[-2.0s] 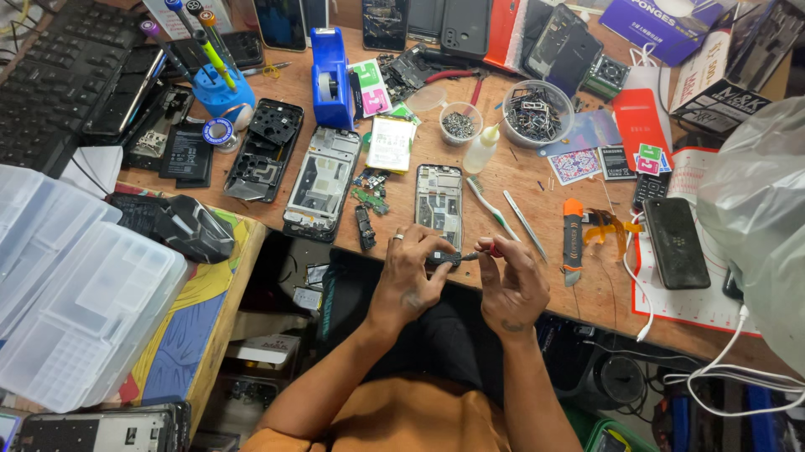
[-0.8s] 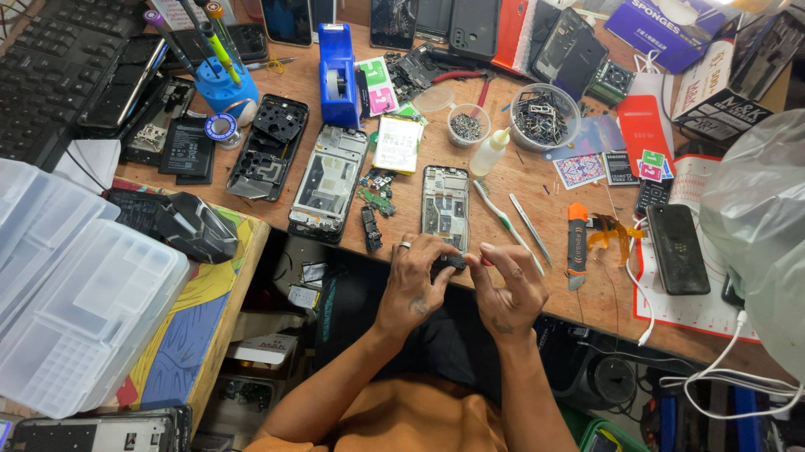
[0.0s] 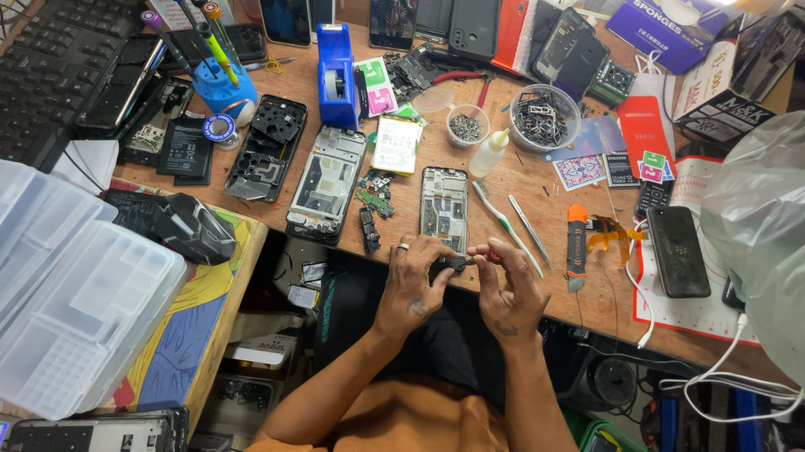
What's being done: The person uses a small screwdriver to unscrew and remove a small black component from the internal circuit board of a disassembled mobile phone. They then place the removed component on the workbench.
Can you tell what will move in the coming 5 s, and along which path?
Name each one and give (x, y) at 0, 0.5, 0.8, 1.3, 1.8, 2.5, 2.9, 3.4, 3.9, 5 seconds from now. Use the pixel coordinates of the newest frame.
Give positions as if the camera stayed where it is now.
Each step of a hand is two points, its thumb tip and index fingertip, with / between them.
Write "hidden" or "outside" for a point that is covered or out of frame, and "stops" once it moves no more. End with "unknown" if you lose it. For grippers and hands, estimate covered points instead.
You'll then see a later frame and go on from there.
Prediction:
small red-handled screwdriver: (488, 257) (481, 259) (481, 264) (480, 261) (480, 263) (481, 264) (481, 264) (497, 254) (506, 255) (508, 262)
right hand: (479, 258)/(491, 238) (460, 262)/(475, 245) (467, 267)/(469, 252) (475, 264)/(481, 241) (469, 264)/(481, 250) (469, 267)/(482, 255) (472, 268)/(483, 253) (503, 258)/(517, 238) (512, 259)/(529, 240) (512, 265)/(529, 245)

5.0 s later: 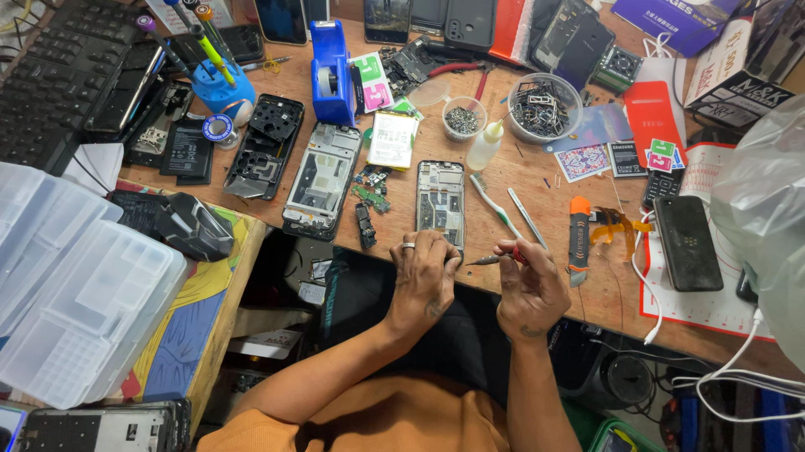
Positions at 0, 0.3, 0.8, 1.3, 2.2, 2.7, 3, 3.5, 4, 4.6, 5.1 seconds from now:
small red-handled screwdriver: (499, 257) (501, 257) (500, 255) (465, 248) (422, 251) (412, 251) (413, 256) hidden hidden hidden (425, 247)
left hand: (456, 261)/(454, 256) (443, 215)/(442, 218) (456, 112)/(462, 109) (435, 274)/(424, 242) (420, 268)/(414, 249) (418, 267)/(413, 248) (415, 265)/(413, 247) (417, 267)/(411, 247) (418, 266)/(414, 249) (415, 264)/(414, 246) (420, 267)/(412, 243)
right hand: (503, 261)/(520, 239) (507, 260)/(523, 240) (506, 258)/(521, 239) (474, 247)/(487, 229) (423, 254)/(424, 232) (405, 258)/(413, 238) (418, 257)/(411, 243) (423, 261)/(414, 241) (414, 262)/(413, 247) (411, 265)/(415, 244) (433, 254)/(441, 229)

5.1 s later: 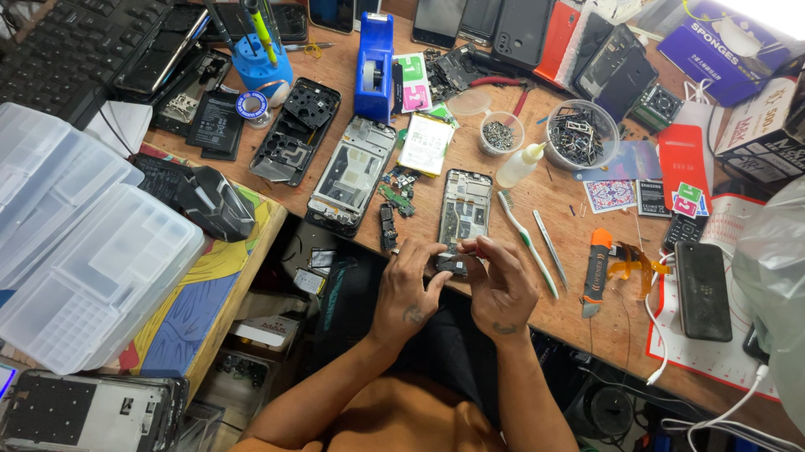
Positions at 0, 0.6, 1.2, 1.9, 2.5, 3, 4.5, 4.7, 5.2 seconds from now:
small red-handled screwdriver: (458, 255) (456, 256) (445, 260) (443, 256) (525, 260) (558, 246) (499, 242) (508, 228) (508, 228)
green and white toothbrush: (526, 240) (526, 240) (526, 240) (526, 240) (526, 240) (526, 240) (520, 215) (535, 234) (535, 234)
left hand: (447, 273)/(442, 248) (448, 273)/(443, 248) (446, 273)/(441, 247) (448, 274)/(443, 250) (451, 245)/(452, 240) (500, 139)/(507, 128) (453, 276)/(449, 257) stops
right hand: (464, 263)/(479, 239) (460, 264)/(472, 243) (447, 272)/(461, 250) (465, 264)/(476, 243) (520, 260)/(541, 244) (524, 259)/(545, 241) (503, 233)/(510, 208) (478, 274)/(488, 258) (462, 285)/(483, 266)

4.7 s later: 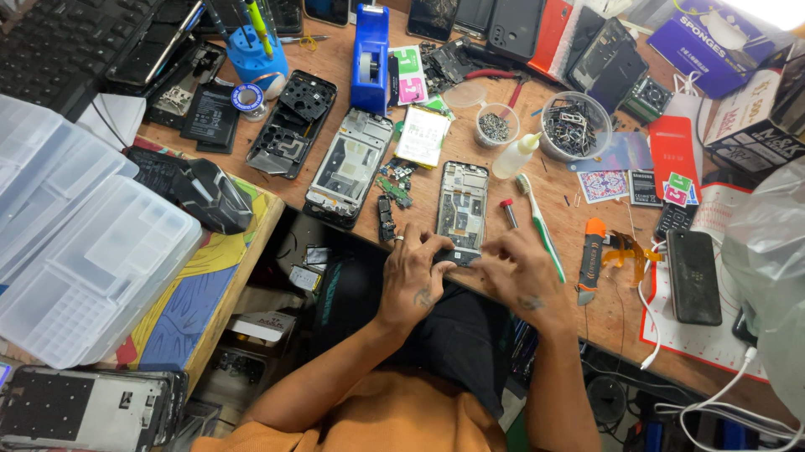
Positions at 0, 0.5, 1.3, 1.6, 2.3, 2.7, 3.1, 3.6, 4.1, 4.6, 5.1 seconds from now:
small black phone component: (460, 256) (458, 257) (458, 256) (457, 251) (518, 222) (516, 213) stops
right hand: (478, 263)/(487, 247) (462, 274)/(483, 256) (464, 275)/(487, 258) (467, 269)/(485, 261) (513, 242)/(528, 231) (476, 258)/(478, 245) (483, 227)/(494, 225) (498, 226)/(500, 233) (521, 235)/(528, 238) (631, 279)/(646, 279) (489, 257)/(491, 245)

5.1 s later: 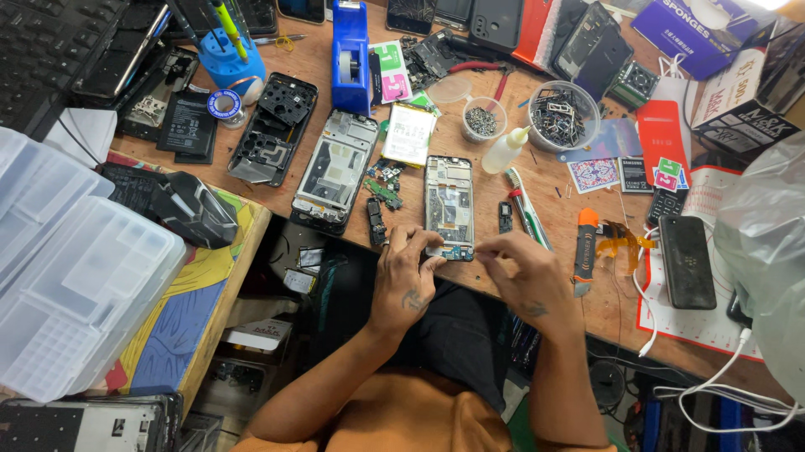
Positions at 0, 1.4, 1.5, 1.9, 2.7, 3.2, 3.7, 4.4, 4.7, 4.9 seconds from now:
left hand: (440, 259)/(437, 241) (443, 257)/(438, 237) (442, 258)/(438, 237) (437, 256)/(437, 231) (435, 263)/(438, 245) (446, 261)/(439, 235) (458, 234)/(475, 241) (442, 223)/(461, 221) (440, 223)/(469, 222) (441, 224)/(474, 229)
right hand: (481, 257)/(482, 245) (458, 255)/(464, 246) (461, 254)/(466, 247) (460, 255)/(462, 239) (436, 275)/(458, 256) (450, 269)/(457, 252) (459, 291)/(464, 271) (460, 278)/(460, 262) (466, 271)/(466, 251) (497, 254)/(495, 236)

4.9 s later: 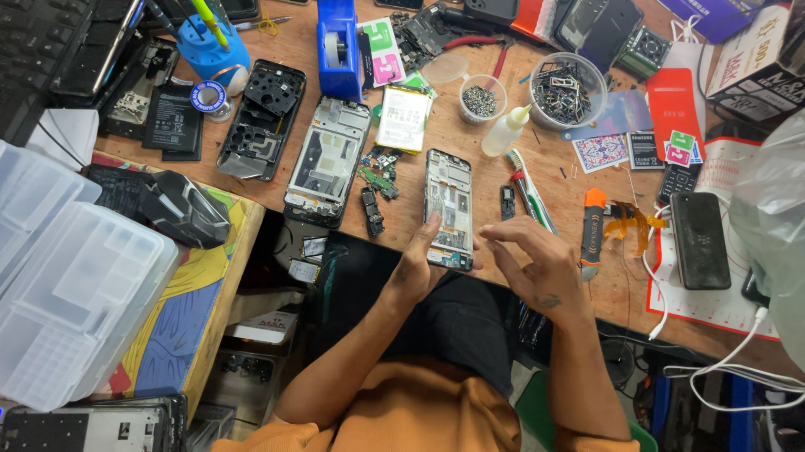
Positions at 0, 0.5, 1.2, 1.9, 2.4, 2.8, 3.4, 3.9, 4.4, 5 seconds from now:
left hand: (433, 216)/(469, 219) (431, 219)/(466, 219) (426, 226)/(469, 237) (425, 227)/(465, 233) (427, 232)/(467, 244) (432, 233)/(462, 247) (446, 244)/(467, 252) (452, 270)/(452, 269) (437, 231)/(468, 250) (432, 228)/(465, 245)
right hand: (491, 246)/(489, 228) (471, 251)/(466, 238) (459, 284)/(475, 261) (455, 277)/(466, 257) (460, 281)/(468, 262) (462, 287)/(474, 268) (464, 288)/(481, 270) (468, 284)/(481, 270) (450, 291)/(460, 264) (444, 293)/(459, 271)

